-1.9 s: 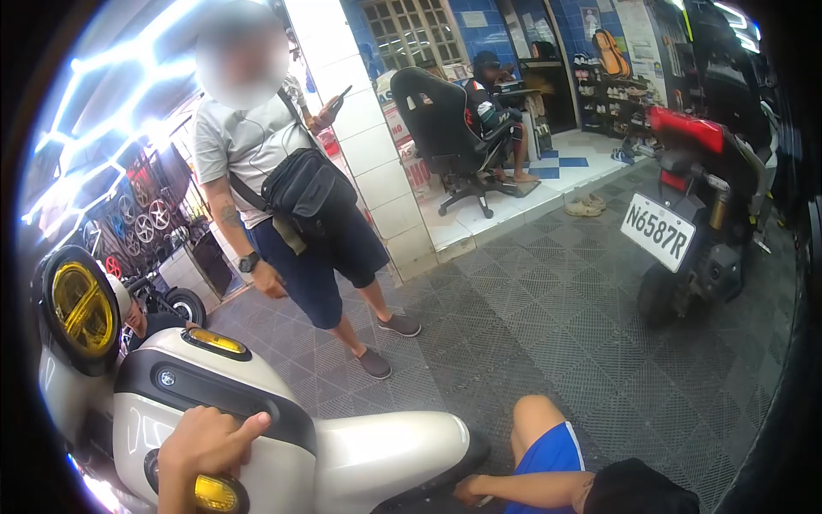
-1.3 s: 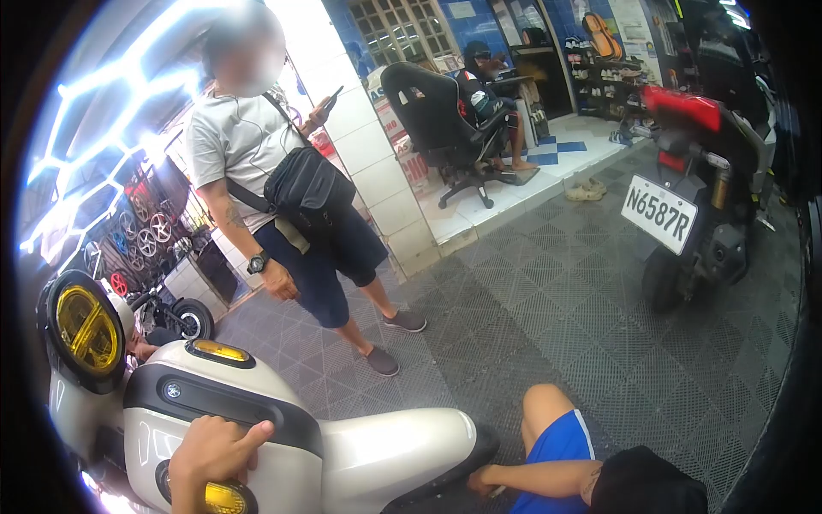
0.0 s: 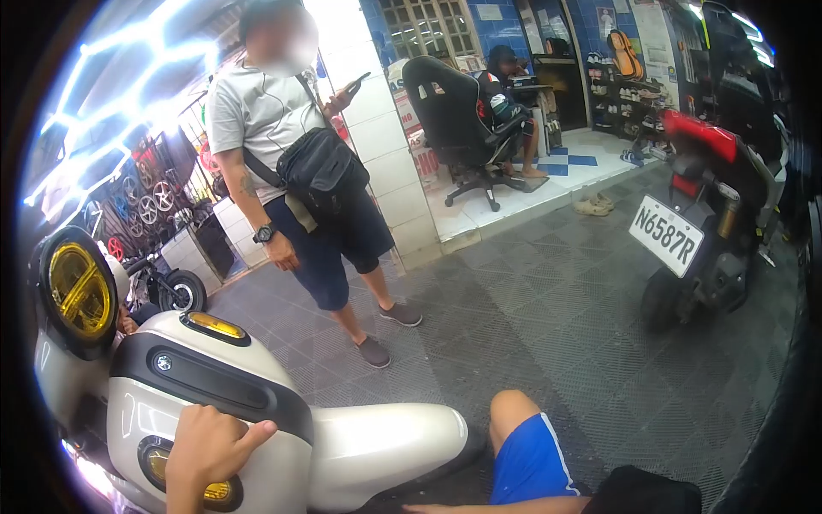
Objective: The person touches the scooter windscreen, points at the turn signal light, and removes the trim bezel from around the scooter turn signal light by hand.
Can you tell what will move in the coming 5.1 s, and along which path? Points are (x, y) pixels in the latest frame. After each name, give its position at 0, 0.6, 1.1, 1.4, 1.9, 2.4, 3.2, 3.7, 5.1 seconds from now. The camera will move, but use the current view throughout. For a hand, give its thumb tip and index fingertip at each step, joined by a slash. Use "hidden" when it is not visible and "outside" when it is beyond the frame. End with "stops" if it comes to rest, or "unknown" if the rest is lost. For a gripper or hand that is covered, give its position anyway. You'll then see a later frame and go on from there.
left hand: (271, 425)/(235, 447) (265, 425)/(233, 446) (266, 424)/(233, 447) (265, 424)/(233, 446) (276, 430)/(234, 455) (277, 439)/(232, 456) (267, 403)/(231, 451) (276, 413)/(227, 450) (277, 431)/(235, 451)
right hand: (395, 508)/outside (420, 482)/(417, 505) (420, 483)/(418, 504) (419, 484)/(417, 504) (422, 481)/(423, 500) (426, 483)/(424, 504) (423, 482)/(423, 505) (423, 485)/(421, 505) (416, 500)/(423, 512)

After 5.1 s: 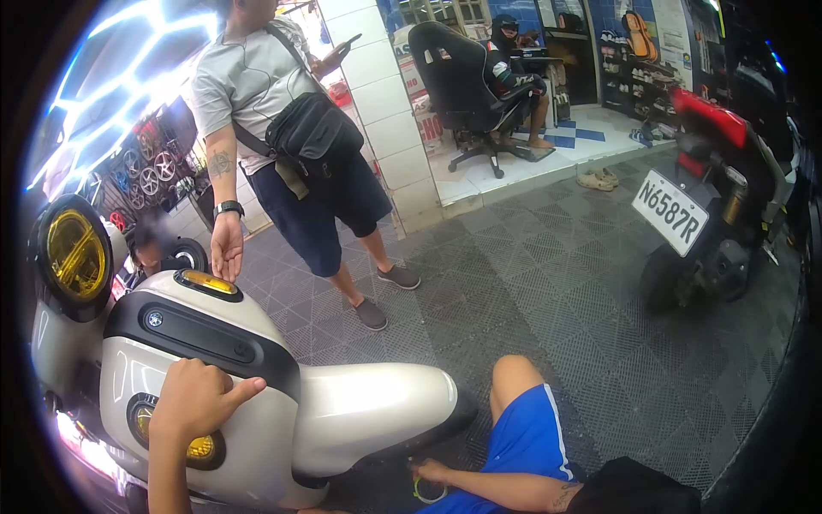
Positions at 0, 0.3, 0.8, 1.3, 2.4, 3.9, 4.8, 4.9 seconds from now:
thin green tape roll: (430, 486) (444, 479) (466, 468) stops
left hand: (259, 384)/(219, 406) (257, 381)/(218, 405) (240, 353)/(215, 417) (228, 380)/(208, 405) (197, 468)/(166, 406) (190, 462)/(145, 399) stops
right hand: (406, 466)/(412, 479) (427, 493)/(428, 488) (277, 465)/(265, 451) (212, 431)/(224, 436) (215, 471)/(230, 428) (215, 472)/(229, 426) stops

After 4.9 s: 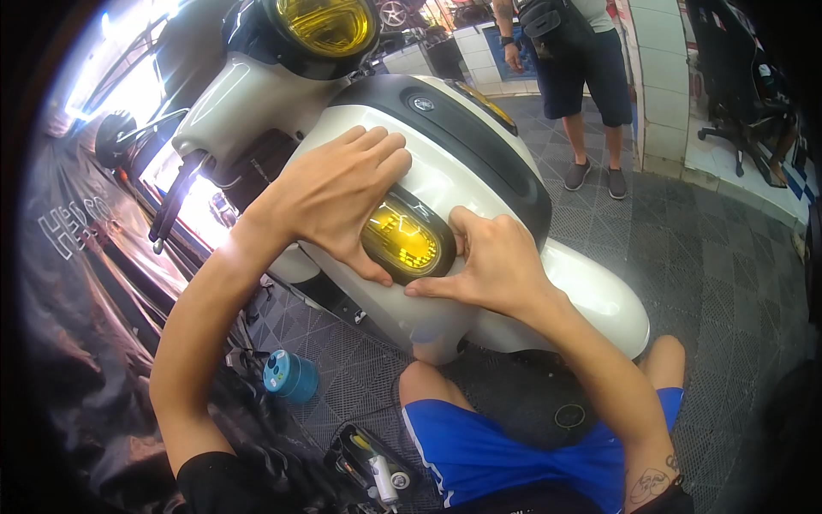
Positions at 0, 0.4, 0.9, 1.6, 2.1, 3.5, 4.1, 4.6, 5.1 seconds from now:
black oval trim bezel: (401, 231) (401, 233) (400, 233) (385, 228) (394, 226) (388, 227) (389, 224) (384, 225) (393, 225)
left hand: (385, 270)/(384, 173) (386, 266)/(380, 173) (383, 264)/(384, 178) (359, 267)/(337, 184) (367, 256)/(350, 174) (371, 250)/(333, 174) (369, 250)/(338, 168) (386, 235)/(313, 151) (332, 152)/(331, 173)

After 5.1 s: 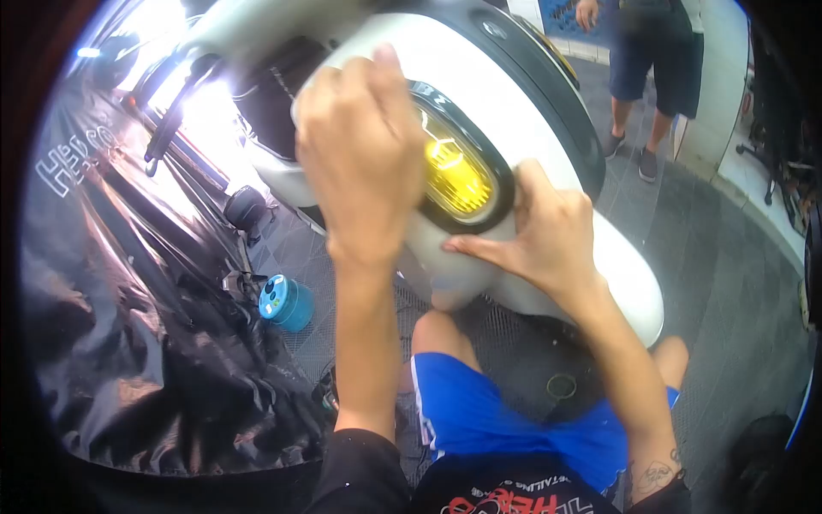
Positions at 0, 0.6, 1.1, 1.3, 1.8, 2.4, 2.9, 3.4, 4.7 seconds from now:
black oval trim bezel: (450, 159) (442, 158) (445, 153) (443, 155) (445, 156) (442, 163) (422, 166) (413, 167) (414, 166)
left hand: (391, 55)/(378, 85) (384, 20)/(368, 77) (386, 23)/(374, 79) (387, 28)/(374, 81) (390, 42)/(376, 78) (389, 51)/(375, 85) (384, 54)/(371, 86) (382, 59)/(369, 83) (381, 63)/(367, 88)
right hand: (451, 242)/(521, 201) (455, 244)/(515, 191) (455, 242)/(522, 195) (453, 243)/(521, 196) (448, 243)/(521, 202) (448, 246)/(525, 210) (458, 48)/(511, 55) (346, 16)/(370, 7) unknown

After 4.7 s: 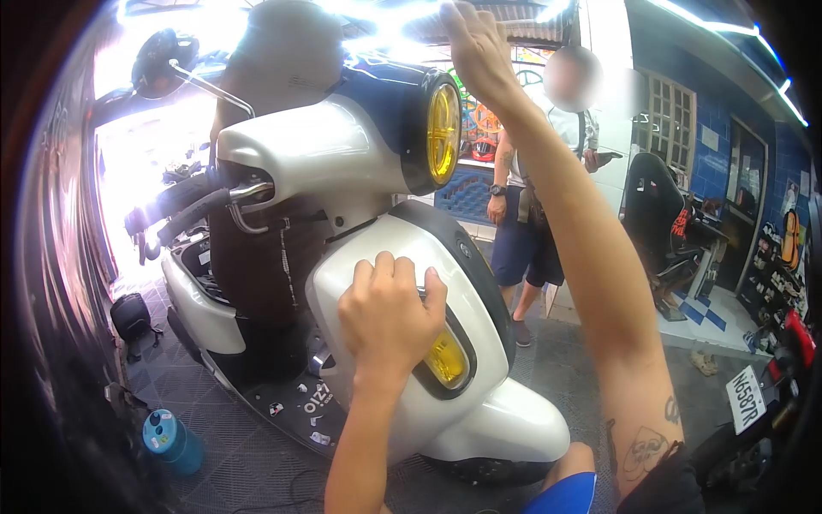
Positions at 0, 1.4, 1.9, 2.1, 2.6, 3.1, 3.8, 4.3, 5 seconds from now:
black oval trim bezel: (441, 350) (446, 348) (423, 351) (427, 348) (429, 347) (433, 345) (438, 355) (458, 356) (546, 364)
left hand: (428, 274)/(408, 287) (423, 266)/(406, 286) (413, 203)/(394, 268) (421, 194)/(398, 274) (434, 222)/(401, 275) (423, 251)/(401, 271) (423, 269)/(406, 282) (386, 289)/(387, 291) (434, 410)/(421, 384)
right hand: (444, 11)/(434, 17) (473, 84)/(457, 80) (386, 360)/(418, 285) (382, 339)/(419, 282) (384, 319)/(415, 288) (385, 320)/(408, 279) (394, 320)/(399, 280) (428, 340)/(451, 317) (577, 340)/(581, 331)

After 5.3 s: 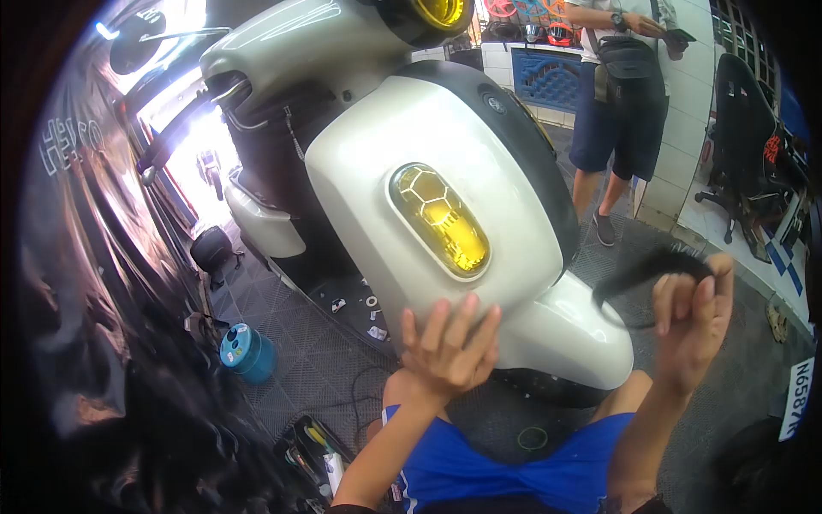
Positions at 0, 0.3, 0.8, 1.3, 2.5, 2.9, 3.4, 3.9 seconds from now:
black oval trim bezel: (651, 285) (564, 420) (511, 444) (508, 441) (483, 452) (339, 359) (368, 311) hidden
left hand: (491, 338)/(483, 308) (418, 339)/(399, 324) (512, 304)/(510, 253) (457, 218)/(427, 153) (453, 451)/(456, 449) (354, 391)/(351, 379) (379, 330)/(379, 318) unknown
right hand: (714, 278)/(702, 277) (596, 400)/(591, 398) (524, 414)/(524, 417) (519, 411)/(520, 414) (508, 436)/(501, 431) (515, 493)/(527, 494) (512, 489)/(521, 487) unknown

